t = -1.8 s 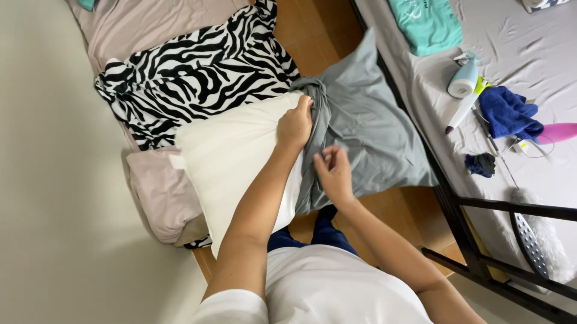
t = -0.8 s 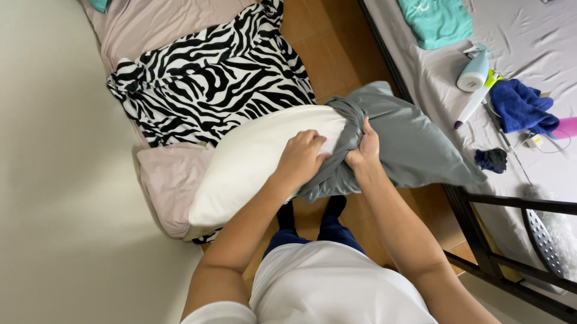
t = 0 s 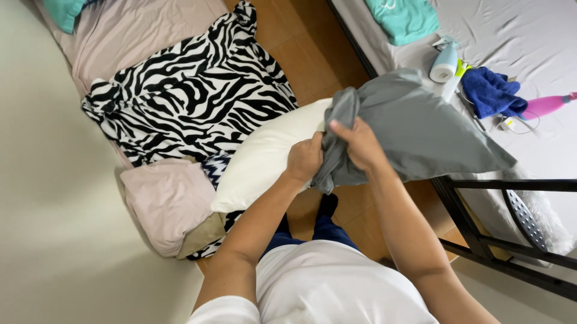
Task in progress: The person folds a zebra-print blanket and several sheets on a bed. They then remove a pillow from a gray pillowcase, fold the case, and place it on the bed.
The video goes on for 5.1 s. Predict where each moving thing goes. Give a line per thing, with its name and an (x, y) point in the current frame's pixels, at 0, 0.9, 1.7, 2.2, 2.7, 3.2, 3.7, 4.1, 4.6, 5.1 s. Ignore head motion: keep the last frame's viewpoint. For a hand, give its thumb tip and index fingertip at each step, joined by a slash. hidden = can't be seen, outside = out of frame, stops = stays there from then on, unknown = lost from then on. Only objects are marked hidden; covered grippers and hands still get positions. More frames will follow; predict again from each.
white pillow: (284, 151) (270, 144) (267, 150) (285, 139) (293, 146) (305, 142) (291, 148) (281, 136) (298, 124) (312, 99)
gray pillowcase: (410, 131) (385, 132) (376, 126) (398, 114) (382, 119) (391, 116) (387, 128) (377, 122) (397, 113) (422, 82)
left hand: (318, 142)/(320, 138) (301, 115)/(298, 113) (307, 117)/(305, 115) (313, 96)/(313, 97) (379, 138)/(362, 107) (379, 111)/(366, 118) (359, 99)/(347, 111) (360, 101)/(340, 108) (343, 83)/(327, 97) (358, 35)/(346, 51)
right hand: (334, 122)/(333, 117) (351, 131)/(366, 110) (393, 127)/(404, 118) (416, 94)/(412, 90) (392, 99)/(381, 95) (396, 104)/(385, 102) (362, 129)/(379, 90) (379, 110)/(388, 89) (412, 82)/(407, 70) (390, 112)/(454, 64)

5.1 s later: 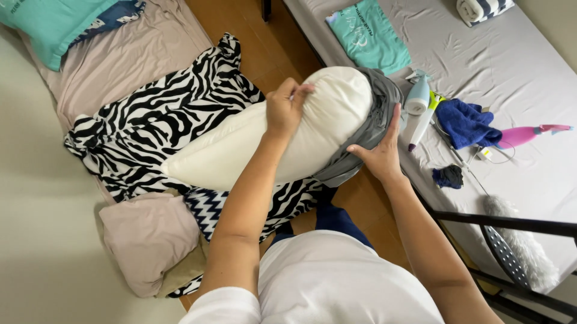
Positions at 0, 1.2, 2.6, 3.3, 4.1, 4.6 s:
white pillow: (275, 137) (361, 11) (386, 24) stops
gray pillowcase: (374, 121) (398, 86) (430, 93) (427, 84) (397, 176) (412, 182)
left hand: (309, 82)/(301, 95) (485, 16)/(472, 18) (408, 99)/(407, 98) (382, 71)/(384, 73) (415, 138)/(414, 131) (451, 142)/(446, 141)
right hand: (348, 149)/(401, 105) (423, 67)/(433, 79) (416, 123)/(412, 123) (504, 104)/(504, 100) (437, 135)/(426, 136) (440, 170)/(453, 150)

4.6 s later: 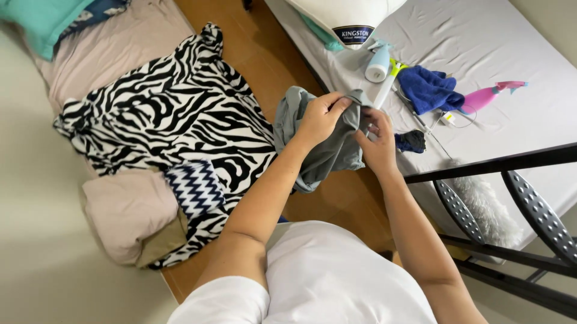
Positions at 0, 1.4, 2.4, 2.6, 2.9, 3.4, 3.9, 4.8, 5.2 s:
gray pillowcase: (325, 144) (278, 154) (245, 146) (250, 141) (267, 161) (262, 150) (282, 154) (254, 133) (263, 145)
left hand: (347, 100)/(348, 101) (283, 123)/(284, 118) (238, 112)/(240, 110) (224, 112)/(221, 99) (267, 118)/(266, 115) (226, 89)/(231, 93) (282, 131)/(280, 122) (215, 94)/(215, 95) (267, 124)/(266, 103)
right hand: (355, 133)/(364, 112) (289, 122)/(292, 111) (269, 127)/(268, 121) (272, 126)/(271, 124) (275, 129)/(276, 127) (292, 149)/(300, 147) (284, 133)/(288, 128) (298, 138)/(302, 115) (283, 125)/(288, 118)

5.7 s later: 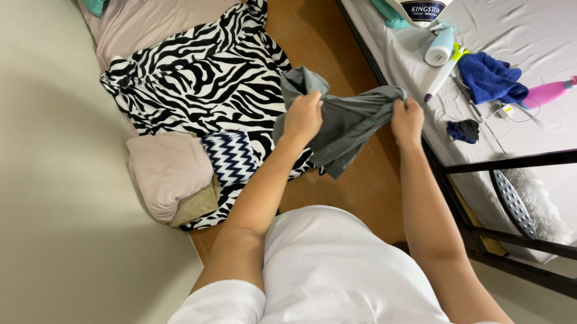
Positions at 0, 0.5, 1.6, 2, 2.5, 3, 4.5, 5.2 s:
gray pillowcase: (338, 121) (327, 108) (325, 125) (341, 114) (349, 107) (329, 131) (336, 141) (343, 116)
left hand: (321, 100)/(318, 103) (275, 84)/(271, 85) (331, 98)/(328, 83) (336, 127)/(331, 118) (316, 78)/(312, 67) (344, 76)/(342, 63) (357, 95)/(363, 91) (321, 95)/(323, 92)
right hand: (397, 100)/(396, 106) (415, 91)/(405, 93) (371, 92)/(360, 101) (400, 77)/(381, 79) (360, 105)/(359, 104) (351, 99)/(340, 103) (350, 105)/(367, 80) (373, 85)/(377, 84)

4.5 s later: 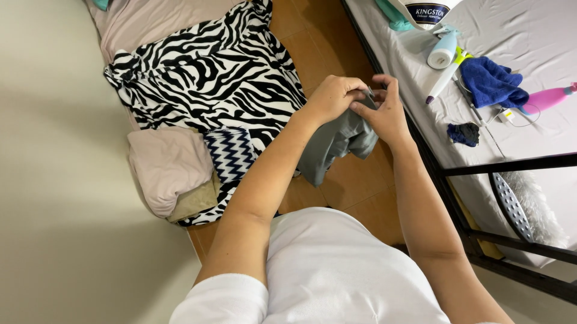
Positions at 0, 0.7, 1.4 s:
gray pillowcase: (338, 140) (345, 114) (354, 109)
left hand: (361, 94)/(366, 90) (324, 93)/(326, 90) (355, 101)/(351, 95)
right hand: (353, 104)/(371, 79) (377, 85)/(381, 84) (412, 77)/(412, 77)

